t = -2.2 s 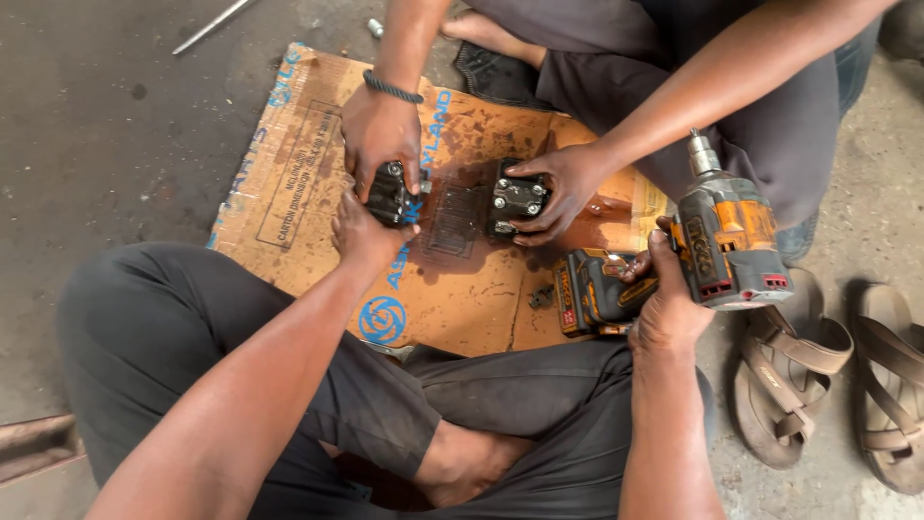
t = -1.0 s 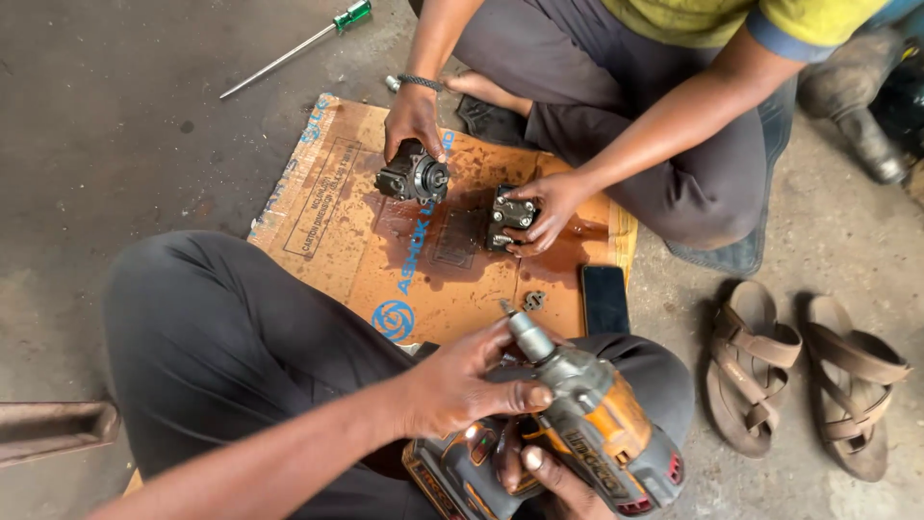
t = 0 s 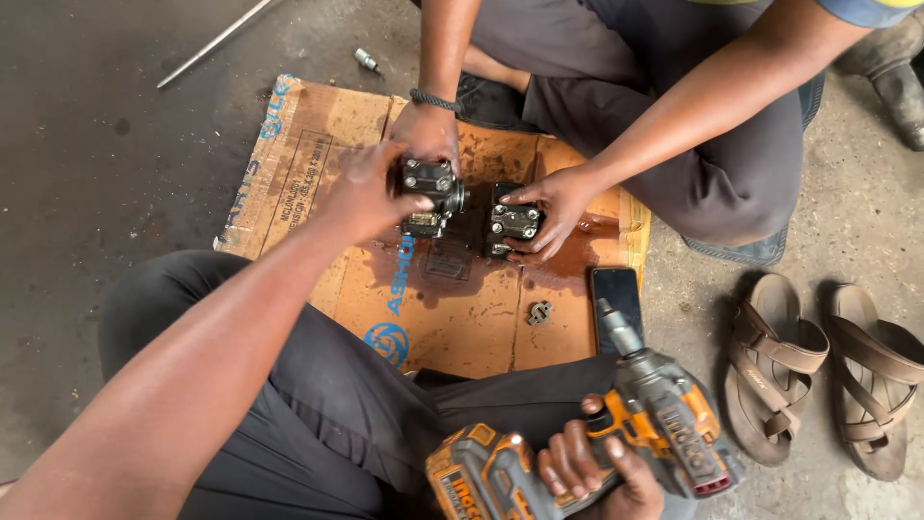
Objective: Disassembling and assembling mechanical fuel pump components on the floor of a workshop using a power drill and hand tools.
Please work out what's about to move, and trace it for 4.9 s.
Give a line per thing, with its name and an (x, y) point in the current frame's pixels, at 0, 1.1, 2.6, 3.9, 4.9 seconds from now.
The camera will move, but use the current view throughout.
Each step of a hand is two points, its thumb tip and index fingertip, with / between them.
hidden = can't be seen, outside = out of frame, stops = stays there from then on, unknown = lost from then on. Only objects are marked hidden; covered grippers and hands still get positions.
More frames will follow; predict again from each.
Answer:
orange and grey cordless impact drill: (614, 441) (561, 223) (528, 168) (541, 179) (535, 177)
black metal fuel pump with bolted cover: (430, 196) (420, 180) (390, 193) stops
left hand: (424, 199)/(399, 144) (462, 176)/(478, 123) (451, 162)/(455, 123) (465, 160)/(474, 106) (469, 168)/(472, 104)
right hand: (617, 443)/(586, 405) (516, 217)/(518, 220) (467, 178)/(483, 187) (464, 178)/(486, 188) (459, 178)/(475, 178)

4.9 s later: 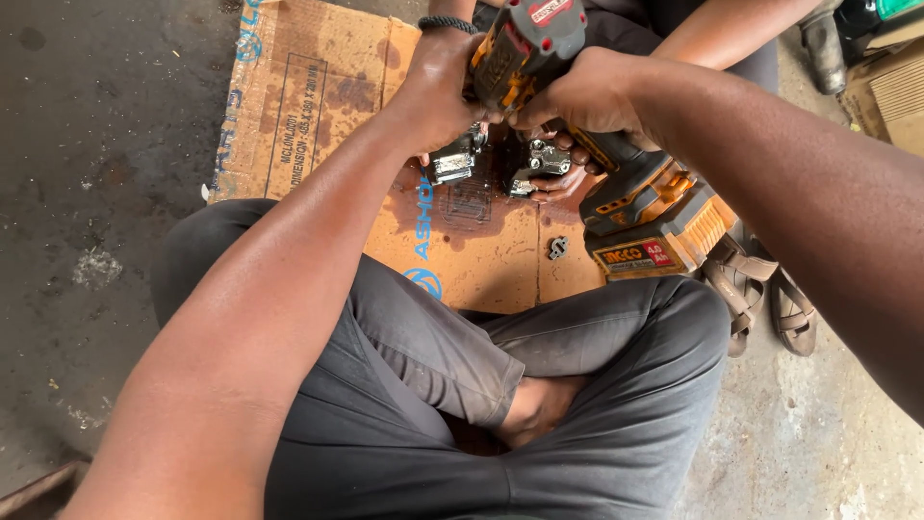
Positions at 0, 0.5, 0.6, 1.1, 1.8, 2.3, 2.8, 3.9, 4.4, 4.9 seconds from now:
orange and grey cordless impact drill: (585, 133) (559, 115) (552, 112) (552, 108) (557, 113) (581, 107) (592, 115) (594, 118) (585, 121) (578, 122)
left hand: (500, 120)/(506, 48) (455, 93)/(461, 10) (453, 97)/(461, 17) (455, 98)/(456, 15) (450, 100)/(451, 35) (475, 85)/(467, 18) (492, 86)/(491, 20) (479, 88)/(480, 33) (475, 80)/(493, 26) (480, 86)/(490, 18)
right hand: (518, 132)/(527, 132) (489, 121)/(500, 123) (483, 122)/(497, 126) (485, 118)/(498, 123) (482, 117)/(492, 120) (509, 104)/(529, 109) (521, 111)/(538, 117) (521, 111)/(538, 115) (522, 104)/(539, 120) (515, 110)/(533, 116)

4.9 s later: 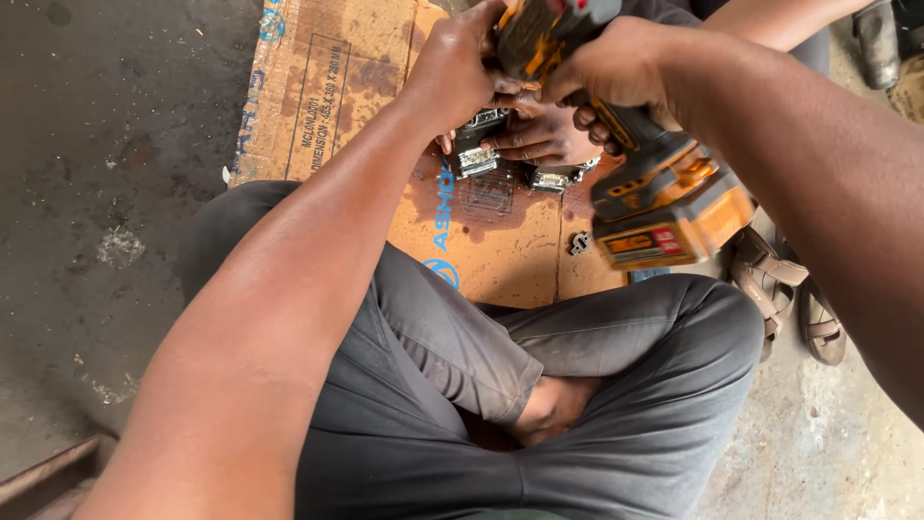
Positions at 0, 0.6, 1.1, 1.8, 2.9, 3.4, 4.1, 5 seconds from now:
orange and grey cordless impact drill: (606, 113) (608, 125) (590, 146) (581, 136) (720, 239) (716, 254) (709, 252) (703, 158)
left hand: (505, 73)/(518, 2) (492, 85)/(491, 8) (485, 121)/(488, 35) (482, 121)/(479, 44) (616, 214)/(638, 152) (618, 207)/(647, 164) (615, 205)/(652, 161) (609, 125)/(656, 58)
right hand: (542, 99)/(560, 105) (529, 121)/(542, 128) (515, 144)/(524, 151) (509, 138)/(528, 147) (656, 252)/(675, 240) (651, 269)/(663, 227) (657, 269)/(669, 236) (649, 147)/(648, 150)

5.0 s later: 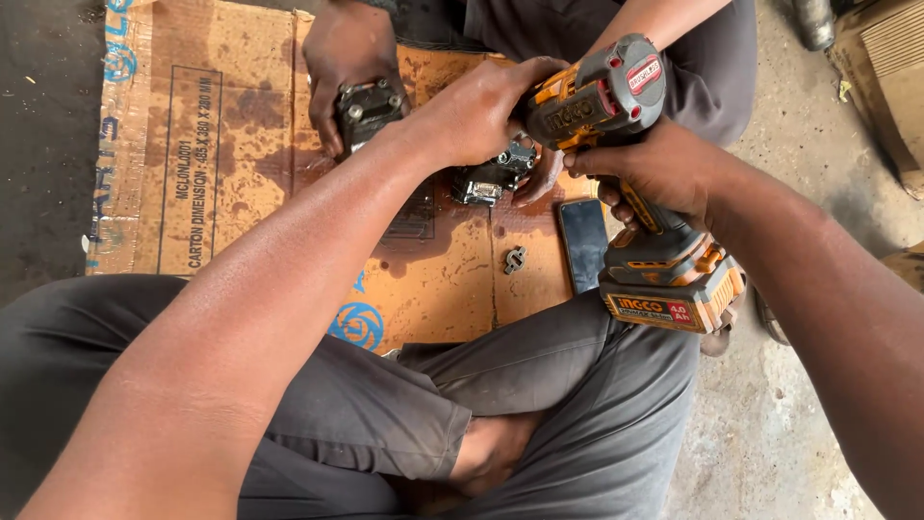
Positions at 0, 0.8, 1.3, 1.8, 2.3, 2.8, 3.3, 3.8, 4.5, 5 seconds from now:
black metal fuel pump with bolted cover: (495, 172) (518, 165) (516, 149) stops
left hand: (533, 141)/(571, 65) (519, 127)/(537, 65) (525, 181)/(513, 104) (518, 175)/(510, 113) (518, 186)/(510, 111) (509, 183)/(509, 111) stops

